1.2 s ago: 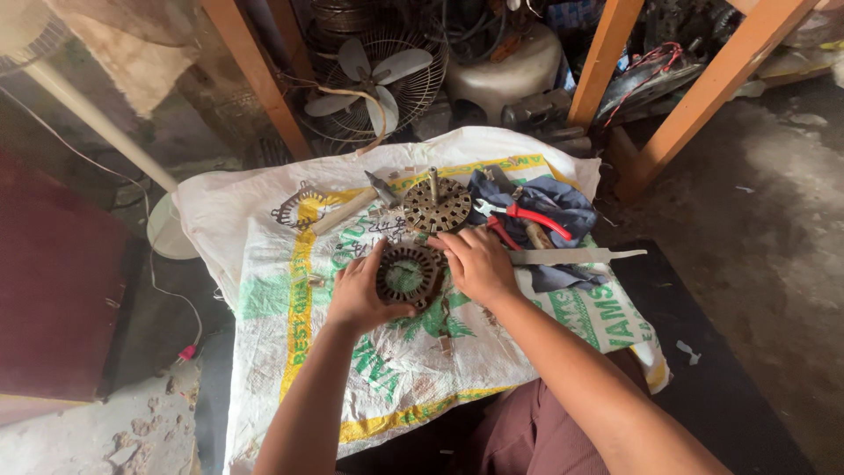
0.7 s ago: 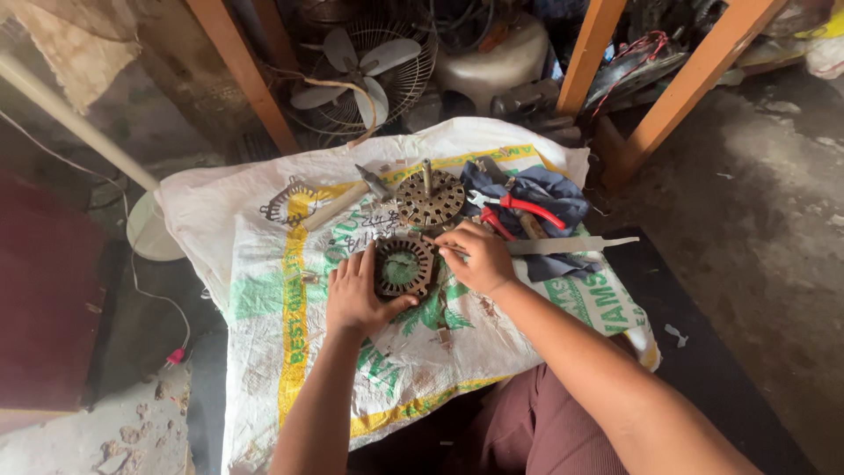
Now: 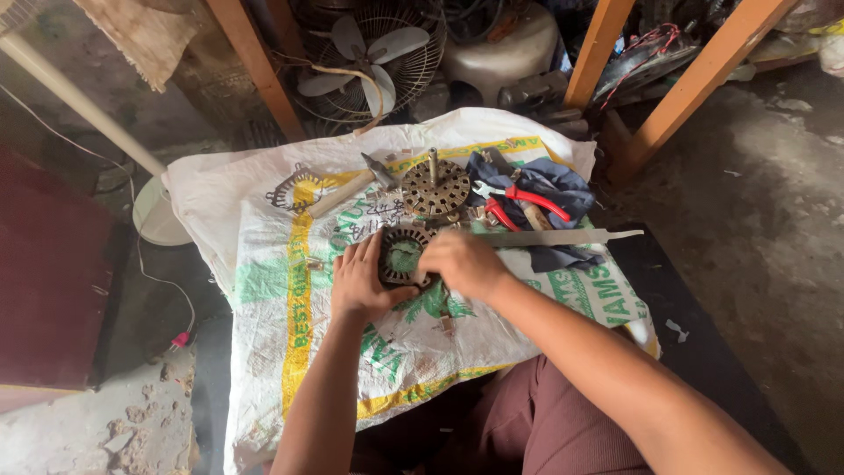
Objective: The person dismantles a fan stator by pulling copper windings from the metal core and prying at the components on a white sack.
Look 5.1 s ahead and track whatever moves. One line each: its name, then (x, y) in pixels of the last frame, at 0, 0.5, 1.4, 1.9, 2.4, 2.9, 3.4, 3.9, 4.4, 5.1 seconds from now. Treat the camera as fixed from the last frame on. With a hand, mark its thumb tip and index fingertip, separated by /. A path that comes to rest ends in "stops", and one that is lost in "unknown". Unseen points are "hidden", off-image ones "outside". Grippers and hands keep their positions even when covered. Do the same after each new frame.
left hand: (415, 297)/(373, 229) (408, 292)/(373, 232) (417, 296)/(376, 232) (409, 277)/(377, 243) (390, 231)/(373, 225) stops
right hand: (438, 256)/(426, 265) (435, 257)/(421, 256) (439, 258)/(433, 261) (436, 269)/(429, 269) (429, 233)/(430, 235) (426, 237)/(424, 236) (429, 234)/(430, 236) (434, 243)/(428, 245) (436, 271)/(431, 272) (431, 273)/(416, 270)

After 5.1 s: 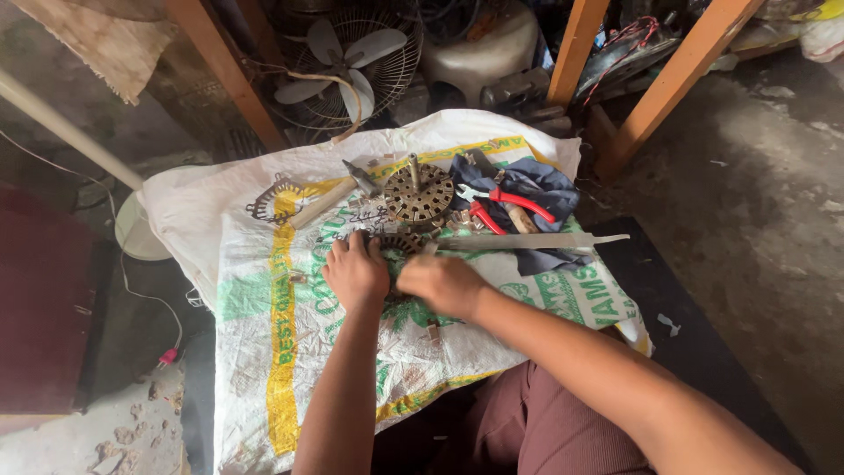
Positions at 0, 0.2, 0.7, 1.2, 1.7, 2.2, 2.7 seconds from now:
right hand: (418, 280)/(402, 277) (418, 264)/(407, 263) (415, 278)/(405, 278) (431, 254)/(421, 252) (428, 249)/(421, 247) (416, 264)/(411, 266) (418, 269)/(408, 269)

